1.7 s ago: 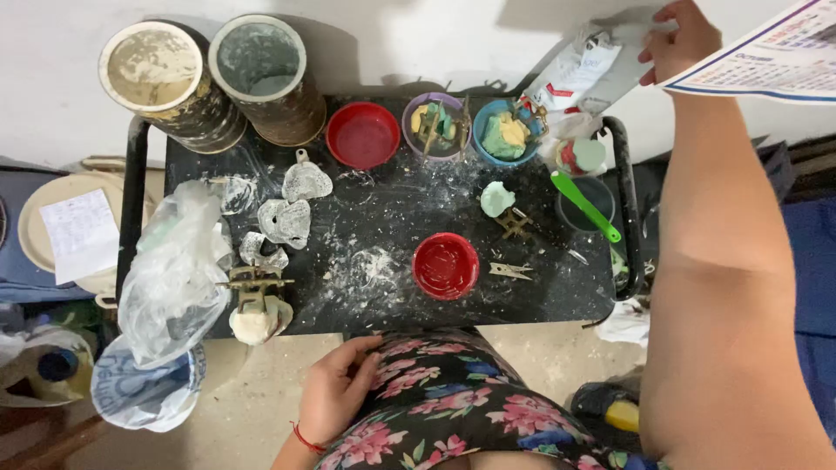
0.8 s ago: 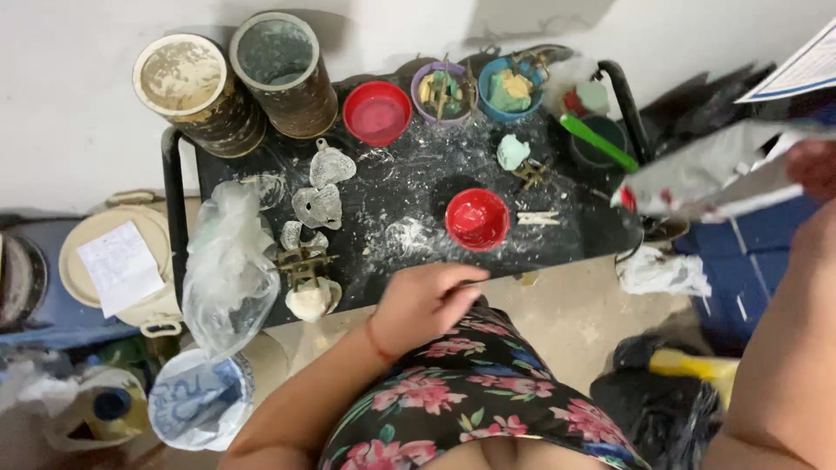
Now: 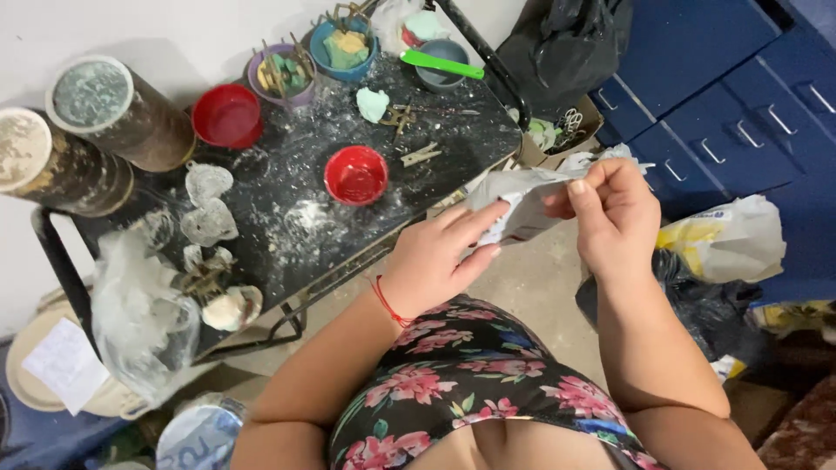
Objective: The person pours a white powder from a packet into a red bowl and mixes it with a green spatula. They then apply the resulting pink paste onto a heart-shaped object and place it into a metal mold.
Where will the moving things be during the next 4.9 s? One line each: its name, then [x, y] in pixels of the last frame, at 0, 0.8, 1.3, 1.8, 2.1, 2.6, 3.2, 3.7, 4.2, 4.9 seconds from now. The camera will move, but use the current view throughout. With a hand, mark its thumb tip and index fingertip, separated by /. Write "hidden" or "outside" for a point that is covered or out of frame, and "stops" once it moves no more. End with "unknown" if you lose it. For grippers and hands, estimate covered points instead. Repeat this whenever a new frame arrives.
white and red powder packet: [529, 202] [551, 225] [457, 251] [448, 203] [476, 176] [429, 138] [420, 142] [419, 139] [414, 136] [415, 129]
left hand: [495, 245]/[503, 205] [497, 261]/[491, 243] [455, 256]/[428, 222] [470, 171]/[444, 164] [448, 148]/[420, 146] [355, 156]/[342, 151] [354, 166]/[336, 164] [350, 164]/[333, 161] stops
right hand: [570, 180]/[578, 186] [590, 184]/[598, 190] [496, 213]/[508, 214] [405, 272]/[408, 283] [451, 239]/[430, 191] [458, 191]/[466, 170] [461, 182]/[471, 144] [457, 179]/[468, 142] [454, 174]/[466, 135] [454, 166]/[467, 127]

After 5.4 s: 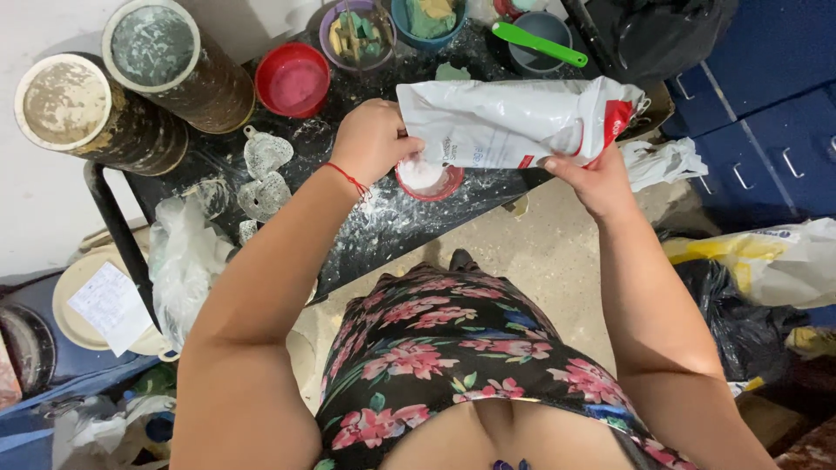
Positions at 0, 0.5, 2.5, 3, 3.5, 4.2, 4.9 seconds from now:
white and red powder packet: [512, 124] [525, 119] hidden hidden outside stops
red mixing bowl: [428, 175] [428, 175] [428, 175] [428, 174] [382, 198] [317, 256] [365, 210]
red water bowl: [293, 80] [293, 80] [293, 80] [293, 80] [293, 80] [296, 89] [402, 141]
right hand: [542, 168]/[564, 125] [542, 165]/[560, 135] [588, 187]/[581, 172] [455, 171]/[450, 178] [413, 192]/[408, 201] [321, 125]/[322, 104] [441, 186]/[451, 155]

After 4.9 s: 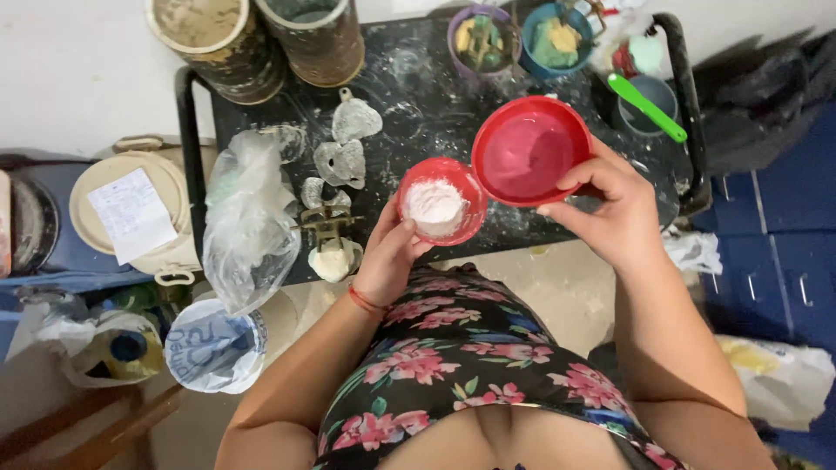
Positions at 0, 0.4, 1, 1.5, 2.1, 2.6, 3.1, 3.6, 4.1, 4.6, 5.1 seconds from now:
red mixing bowl: [440, 202] [481, 212] [489, 217] [479, 216] [423, 244] [426, 241] [482, 219] [496, 227] [495, 243] [478, 238] [476, 240]
red water bowl: [530, 151] [577, 185] [590, 190] [576, 180] [426, 81] [421, 72] stops
green spatula: [647, 107] [647, 107] [647, 107] [647, 107] [647, 107] [647, 107] [622, 115] [515, 246] [509, 230] [492, 256] [476, 238]
left hand: [411, 222]/[408, 189] [450, 219]/[452, 192] [454, 222]/[463, 197] [443, 224]/[457, 196] [387, 243]/[398, 220] [384, 242]/[414, 223] [446, 229]/[466, 195] [460, 208]/[494, 194] [460, 208]/[499, 204] [442, 205]/[483, 201] [443, 201]/[482, 201]
right hand: [533, 204]/[556, 179] [569, 235]/[595, 220] [588, 244]/[615, 235] [578, 234]/[606, 223] [428, 121]/[438, 112] [587, 88]/[594, 66] [636, 140]/[633, 119] [549, 234]/[549, 250] [543, 221]/[546, 242] [528, 246]/[530, 262] [506, 224]/[512, 240]

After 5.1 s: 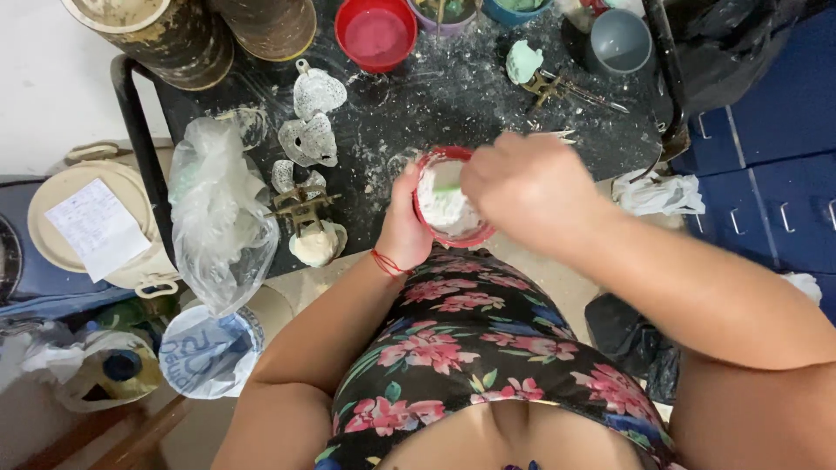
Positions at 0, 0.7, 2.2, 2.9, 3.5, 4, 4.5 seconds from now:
red mixing bowl: [453, 196] [444, 185] [397, 185] [398, 187] [439, 195] [437, 198] [414, 206]
red water bowl: [376, 31] [376, 31] [376, 31] [437, 54] [510, 126] [507, 134] [432, 82]
green spatula: [452, 191] [451, 203] [438, 173] [446, 182] [487, 200] [485, 204] [459, 209]
left hand: [414, 160]/[455, 155] [408, 149]/[448, 150] [349, 185]/[362, 160] [346, 175]/[370, 154] [399, 172]/[432, 157] [396, 175]/[427, 159] [362, 182]/[398, 168]
right hand: [481, 173]/[490, 189] [475, 181]/[485, 194] [416, 86]/[414, 58] [462, 116]/[476, 80] [529, 177]/[550, 158] [527, 182]/[550, 166] [456, 129]/[466, 108]

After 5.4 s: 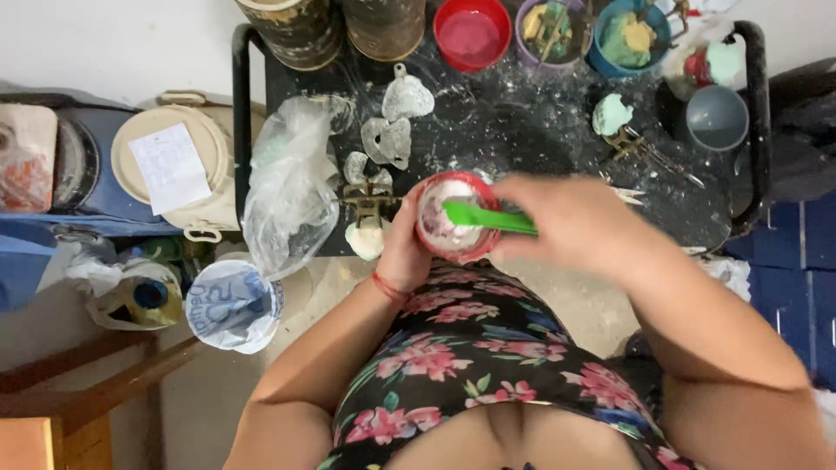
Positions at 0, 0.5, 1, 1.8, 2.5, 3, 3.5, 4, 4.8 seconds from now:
red mixing bowl: [457, 217] [527, 232] [538, 236] [541, 243] [537, 218] [547, 221] [525, 199] [468, 179] [449, 200]
red water bowl: [472, 31] [472, 31] [472, 31] [472, 31] [472, 31] [472, 31] [472, 31] [472, 31] [526, 63]
green spatula: [491, 218] [542, 262] [559, 265] [580, 233] [578, 236] [585, 213] [559, 195] [506, 214] [485, 242]
left hand: [408, 197]/[434, 179] [495, 201]/[524, 185] [517, 203]/[547, 192] [522, 197]/[556, 200] [517, 186]/[540, 167] [538, 185]/[559, 179] [509, 174]/[522, 156] [435, 172]/[444, 142] [390, 184]/[420, 160]
right hand: [494, 225]/[498, 181] [569, 260]/[583, 262] [591, 269]/[603, 283] [593, 245]/[619, 253] [592, 249]/[610, 265] [604, 226]/[619, 227] [571, 206]/[587, 214] [506, 147]/[511, 150] [524, 127]/[550, 102]

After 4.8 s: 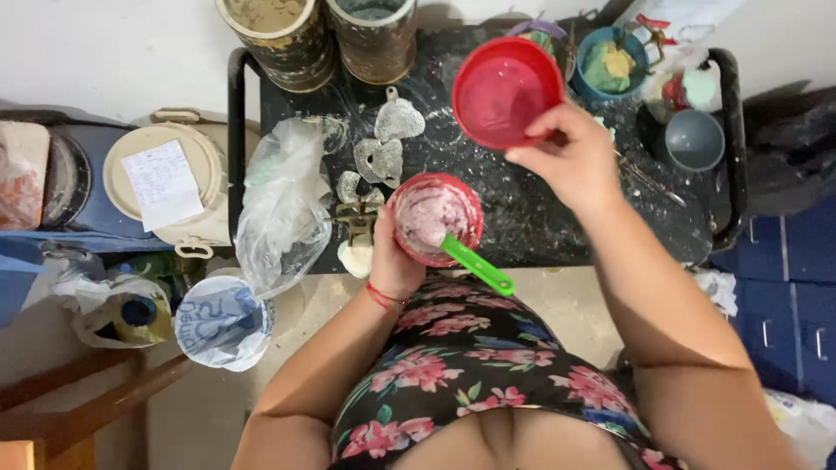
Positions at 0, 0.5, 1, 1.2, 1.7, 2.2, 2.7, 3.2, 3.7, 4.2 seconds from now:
red mixing bowl: [436, 219] [489, 239] [496, 241] [493, 241] [491, 242] [473, 233] [426, 237] [447, 210] [512, 240] [543, 246]
red water bowl: [507, 93] [582, 198] [582, 205] [579, 202] [573, 201] [550, 146] [453, 62] stops
green spatula: [472, 261] [515, 289] [521, 293] [519, 292] [516, 293] [499, 283] [457, 277] [471, 242] [549, 221] [589, 226]
left hand: [379, 205]/[408, 181] [447, 213]/[487, 193] [461, 214]/[492, 195] [456, 214]/[489, 195] [454, 214]/[485, 197] [427, 211]/[456, 190] [377, 221]/[402, 197] [396, 199]/[425, 173] [496, 222]/[513, 188] [532, 226]/[551, 195]
right hand: [507, 151]/[531, 128] [580, 255]/[612, 243] [579, 260]/[613, 252] [575, 255]/[609, 249] [572, 253]/[606, 246] [555, 201]/[579, 184] [450, 98]/[459, 91] [474, 274]/[488, 234] [562, 237]/[576, 233] [608, 234]/[611, 241]

